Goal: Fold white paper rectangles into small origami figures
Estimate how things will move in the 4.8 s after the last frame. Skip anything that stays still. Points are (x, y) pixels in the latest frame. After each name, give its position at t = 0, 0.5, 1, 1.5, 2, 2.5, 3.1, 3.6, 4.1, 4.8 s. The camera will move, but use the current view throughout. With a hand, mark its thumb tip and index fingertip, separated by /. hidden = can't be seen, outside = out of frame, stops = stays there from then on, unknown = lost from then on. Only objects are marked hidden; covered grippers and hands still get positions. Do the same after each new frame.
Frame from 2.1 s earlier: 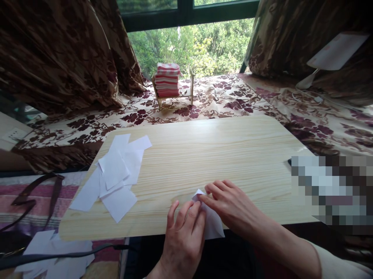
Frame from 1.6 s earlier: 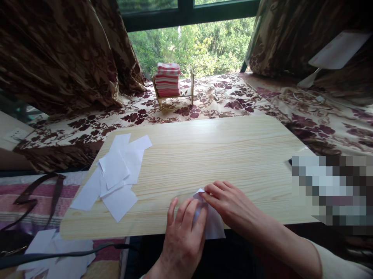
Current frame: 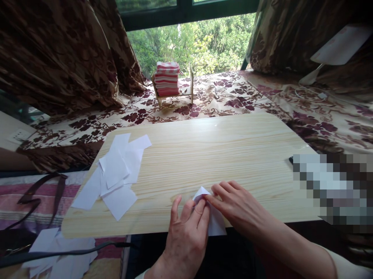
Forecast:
left hand: (207, 218)/(212, 205) (206, 218)/(212, 205) (206, 221)/(211, 206) (205, 222)/(211, 208) (192, 215)/(196, 202) (197, 217)/(202, 204) (199, 219)/(205, 204) (202, 214)/(206, 200) (201, 210)/(207, 197) (198, 199)/(203, 188)
right hand: (216, 203)/(208, 202) (220, 205)/(208, 200) (213, 206)/(206, 202) (211, 203)/(207, 203) (219, 200)/(204, 199) (213, 204)/(205, 199) (208, 206)/(202, 195) (222, 205)/(208, 197) (212, 206)/(205, 196) (214, 206)/(205, 195)

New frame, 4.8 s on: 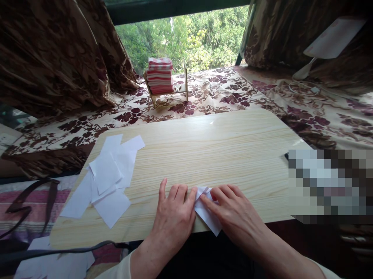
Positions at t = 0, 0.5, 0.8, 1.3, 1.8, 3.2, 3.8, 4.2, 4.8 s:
folded white origami paper: (207, 211) (206, 211) (206, 211) (206, 210) (205, 210) (205, 211) (203, 209) (211, 208) (202, 190)
left hand: (193, 201)/(198, 189) (194, 203)/(198, 192) (194, 203)/(199, 191) (194, 202)/(198, 190) (194, 203)/(197, 191) (197, 219)/(197, 201) (194, 202)/(198, 190) (198, 205)/(197, 192) (209, 231)/(204, 207)
right hand: (210, 207)/(200, 196) (214, 205)/(201, 196) (212, 197)/(200, 190) (209, 197)/(200, 188) (212, 198)/(203, 188) (210, 201)/(201, 193) (209, 205)/(198, 194) (227, 198)/(209, 191) (219, 197)/(202, 190)

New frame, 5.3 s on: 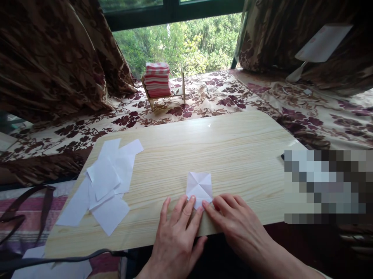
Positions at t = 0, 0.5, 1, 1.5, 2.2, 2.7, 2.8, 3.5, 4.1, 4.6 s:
folded white origami paper: (199, 190) (197, 194) (196, 195) (194, 198) (195, 204) (195, 201) (196, 200) (200, 205) (199, 206) (199, 210)
left hand: (208, 234)/(205, 209) (199, 236)/(204, 214) (210, 230)/(204, 207) (180, 209)/(180, 200) (191, 208)/(186, 193) (183, 197)/(181, 194) (181, 195)/(178, 189) (190, 206)/(195, 199) (192, 212)/(195, 206) (192, 212)/(196, 206)
right hand: (217, 216)/(204, 203) (217, 187)/(216, 194) (207, 193)/(205, 196) (203, 192)/(206, 199) (201, 197)/(200, 200) (204, 194)/(206, 202) (204, 194)/(207, 202) (204, 196)/(205, 202) (204, 200)/(203, 206) (201, 213)/(198, 207)

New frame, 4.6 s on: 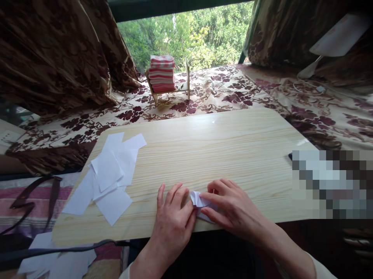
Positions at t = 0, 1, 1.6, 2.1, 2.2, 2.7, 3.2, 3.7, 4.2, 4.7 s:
left hand: (193, 207)/(198, 202) (203, 225)/(206, 206) (214, 231)/(209, 205) (213, 229)/(208, 204) (213, 228)/(208, 204) (208, 227)/(206, 205) (207, 227)/(206, 205) (202, 223)/(205, 207) (196, 224)/(205, 211) (203, 227)/(207, 211)
right hand: (203, 208)/(199, 202) (217, 209)/(207, 204) (216, 208)/(203, 200) (214, 205)/(203, 196) (214, 197)/(203, 191) (216, 189)/(196, 192) (217, 205)/(202, 204) (211, 206)/(198, 200) (211, 207)/(197, 198) (214, 205)/(201, 200)

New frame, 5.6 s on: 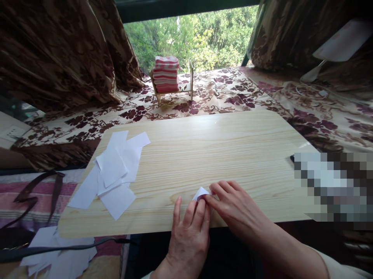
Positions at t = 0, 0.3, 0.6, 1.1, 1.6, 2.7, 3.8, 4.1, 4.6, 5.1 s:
right hand: (212, 203)/(204, 198) (212, 204)/(205, 200) (214, 206)/(204, 201) (213, 205)/(205, 202) (216, 207)/(206, 200) (209, 207)/(202, 202) (207, 199)/(201, 195) (206, 200)/(199, 195) (205, 205)/(197, 197) (204, 206)/(196, 199)

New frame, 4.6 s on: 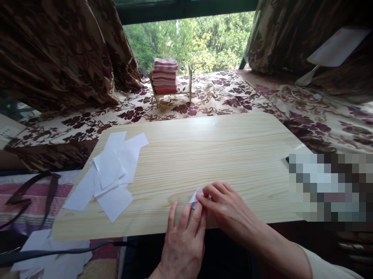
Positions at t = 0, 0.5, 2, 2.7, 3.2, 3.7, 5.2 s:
folded white origami paper: (197, 199) (197, 200) (198, 201) (197, 199) (203, 209) (203, 209) (203, 205)
left hand: (204, 227)/(207, 211) (204, 228)/(208, 212) (198, 227)/(206, 208) (204, 225)/(205, 204) (207, 228)/(204, 204) (199, 229)/(199, 211) (197, 226)/(206, 215)
right hand: (203, 206)/(195, 198) (201, 207)/(193, 200) (210, 204)/(198, 198) (209, 205)/(204, 201) (211, 212)/(205, 208) (221, 215)/(208, 204) (213, 213)/(215, 209)

